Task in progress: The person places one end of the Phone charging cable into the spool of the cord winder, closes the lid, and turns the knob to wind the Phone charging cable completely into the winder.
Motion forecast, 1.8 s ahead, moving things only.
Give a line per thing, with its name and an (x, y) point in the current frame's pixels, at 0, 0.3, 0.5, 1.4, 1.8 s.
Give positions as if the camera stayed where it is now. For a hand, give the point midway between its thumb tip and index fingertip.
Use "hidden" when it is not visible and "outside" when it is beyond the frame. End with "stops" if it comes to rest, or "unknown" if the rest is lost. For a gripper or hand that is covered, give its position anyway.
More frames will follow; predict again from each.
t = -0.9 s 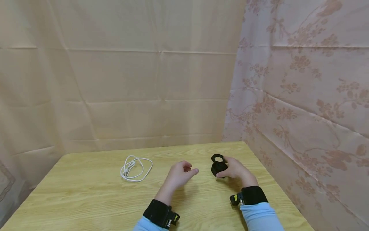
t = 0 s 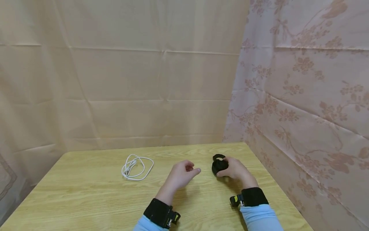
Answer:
black cord winder: (220, 166) (218, 164) (216, 164) (192, 166) (180, 175)
left hand: (198, 168) (195, 166) (194, 166) (176, 172) (168, 179)
right hand: (220, 167) (218, 164) (217, 163) (193, 167) (181, 176)

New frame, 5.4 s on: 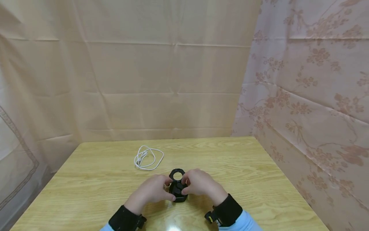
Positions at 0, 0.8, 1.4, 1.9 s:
left hand: (175, 192) (175, 193) (175, 192) (171, 183)
right hand: (183, 189) (184, 187) (184, 186) (188, 174)

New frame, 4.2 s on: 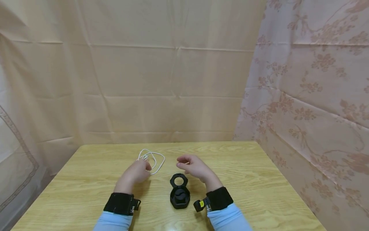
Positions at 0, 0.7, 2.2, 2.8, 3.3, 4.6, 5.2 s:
white phone charging cable: (152, 160) (149, 161) (146, 169) (151, 178) (149, 178) (147, 156) (153, 158)
left hand: (150, 172) (149, 178) (141, 154) (149, 164) (150, 167) (134, 162) (136, 164)
right hand: (178, 162) (174, 167) (177, 154) (163, 165) (163, 171) (186, 159) (206, 157)

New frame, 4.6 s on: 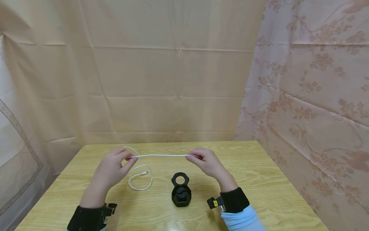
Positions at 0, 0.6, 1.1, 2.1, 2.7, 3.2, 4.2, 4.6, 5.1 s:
white phone charging cable: (149, 155) (155, 157) (156, 156) (154, 153) (155, 159) (146, 181) (147, 181) (163, 181) (170, 180)
left hand: (136, 161) (138, 164) (129, 165) (100, 156) (100, 158) unknown
right hand: (187, 158) (206, 157) (227, 148) (241, 147) (236, 148) (211, 157) (185, 164) (182, 166) (181, 168)

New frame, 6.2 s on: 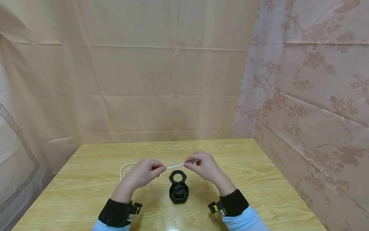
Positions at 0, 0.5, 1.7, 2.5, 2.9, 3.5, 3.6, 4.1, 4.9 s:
white phone charging cable: (172, 167) (161, 165) (167, 173) (172, 185) (172, 186) (173, 187) stops
left hand: (166, 171) (154, 169) (161, 178) (165, 188) (166, 190) (167, 193) (167, 193) (167, 194) (168, 197)
right hand: (185, 164) (194, 161) (194, 169) (195, 184) (193, 187) (192, 189) (192, 189) (191, 190) (191, 192)

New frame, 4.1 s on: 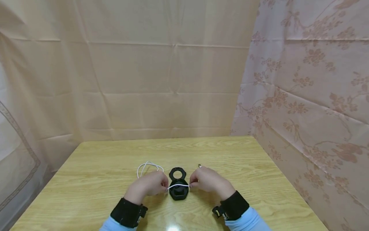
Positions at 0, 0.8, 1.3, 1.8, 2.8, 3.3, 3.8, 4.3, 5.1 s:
left hand: (166, 191) (167, 194) (168, 195) (167, 193) (172, 183) (173, 186) (173, 189) stops

